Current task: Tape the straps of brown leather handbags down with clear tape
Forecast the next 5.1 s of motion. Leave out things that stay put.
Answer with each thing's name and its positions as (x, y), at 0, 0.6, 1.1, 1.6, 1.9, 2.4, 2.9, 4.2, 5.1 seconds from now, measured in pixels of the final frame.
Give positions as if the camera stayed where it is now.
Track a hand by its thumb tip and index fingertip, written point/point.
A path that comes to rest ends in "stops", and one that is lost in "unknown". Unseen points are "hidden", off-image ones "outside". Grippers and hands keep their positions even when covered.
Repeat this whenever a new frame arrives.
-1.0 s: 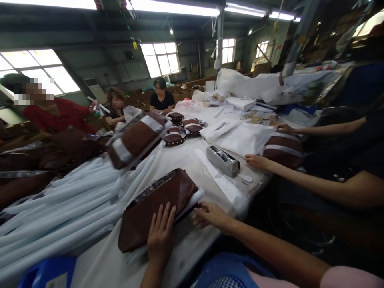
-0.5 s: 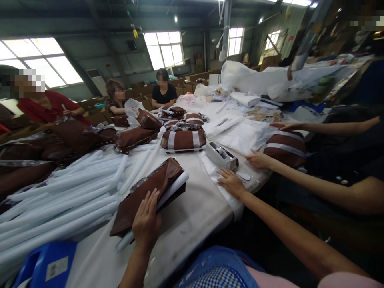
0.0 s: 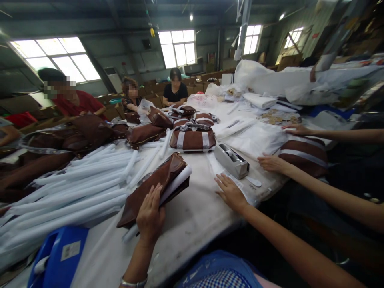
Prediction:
brown leather handbag: (155, 189) (154, 189) (153, 187) (162, 192) (169, 195) stops
clear plastic strip: (218, 178) (216, 187) (200, 195) (206, 210) (207, 213) (209, 212) (181, 169) (188, 183) (190, 182)
left hand: (158, 205)/(161, 186) (156, 204)/(158, 186) (155, 205)/(155, 187) (169, 209)/(178, 194) (183, 209)/(190, 198) (186, 209)/(190, 198) (183, 210)/(189, 199) (182, 210)/(189, 198) (190, 209)/(199, 198)
right hand: (219, 191)/(214, 183) (214, 202)/(210, 204) (186, 199)/(185, 186) (190, 156)/(188, 157) (180, 168)/(182, 169) (175, 170)/(177, 166) (180, 166)/(182, 164) (201, 200)/(191, 197) (209, 197)/(201, 198)

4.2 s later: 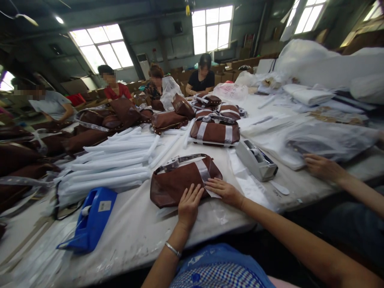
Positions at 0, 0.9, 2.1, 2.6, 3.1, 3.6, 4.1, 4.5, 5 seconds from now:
left hand: (194, 198)/(203, 188) (203, 199)/(213, 191) (202, 198)/(212, 190) (200, 198)/(212, 189) (204, 198)/(213, 190) (201, 198)/(212, 189) (208, 193)/(211, 188) stops
right hand: (215, 192)/(205, 188) (224, 192)/(216, 191) (225, 188)/(217, 184) (221, 186)/(214, 186) (221, 187)/(216, 189) (218, 186)/(213, 185) (220, 190)/(214, 186) (230, 217)/(213, 206) (219, 203)/(213, 204)

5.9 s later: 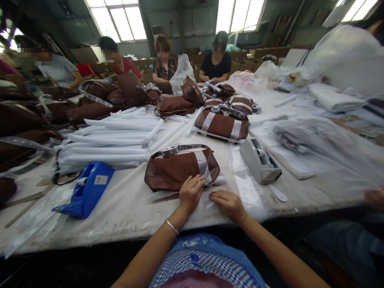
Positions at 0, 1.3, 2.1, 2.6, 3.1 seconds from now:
clear plastic strip: (203, 166) (202, 166) (204, 172) stops
right hand: (217, 200)/(208, 199) (205, 173)/(208, 175) (274, 162)/(273, 160) (278, 158)/(269, 159) (287, 180)/(275, 179)

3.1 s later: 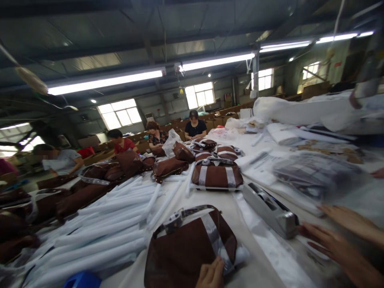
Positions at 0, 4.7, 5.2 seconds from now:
clear plastic strip: (217, 242) (214, 236) (210, 233)

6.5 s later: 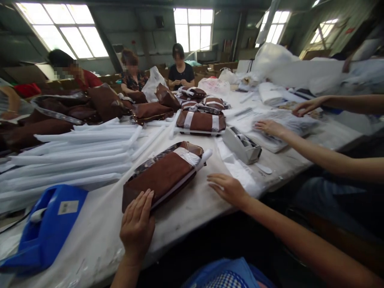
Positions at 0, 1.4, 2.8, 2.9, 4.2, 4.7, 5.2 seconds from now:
brown leather handbag: (163, 174) (156, 176) (182, 180) (183, 179) (177, 184) (176, 187) (180, 185)
clear plastic strip: hidden (223, 155) (218, 149) (218, 149) hidden hidden (156, 169)
left hand: (147, 211)/(152, 193) (146, 208)/(146, 193) (156, 210)/(172, 198) (157, 211)/(173, 199) (168, 207)/(174, 199) (164, 212)/(172, 201) (168, 210)/(174, 201)
right hand: (210, 185)/(206, 182) (222, 170)/(219, 169) (229, 136)/(222, 139) (227, 137)/(222, 137) unknown

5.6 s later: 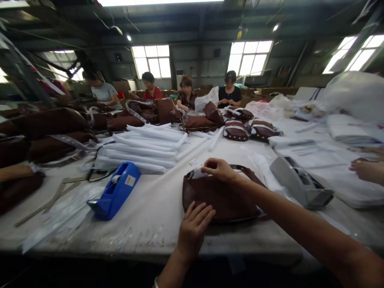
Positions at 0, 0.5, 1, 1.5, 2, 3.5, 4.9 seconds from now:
brown leather handbag: (222, 196) (225, 197) (228, 194) (227, 191) stops
clear plastic strip: (200, 171) (208, 175) (205, 187) (219, 205) (215, 201) (212, 193) (211, 199)
right hand: (201, 170)/(202, 169) (212, 183)/(208, 170) (208, 188)/(202, 184) (235, 224)/(225, 222) (250, 260)/(241, 238) (223, 221)/(218, 217) (229, 258)/(218, 255)

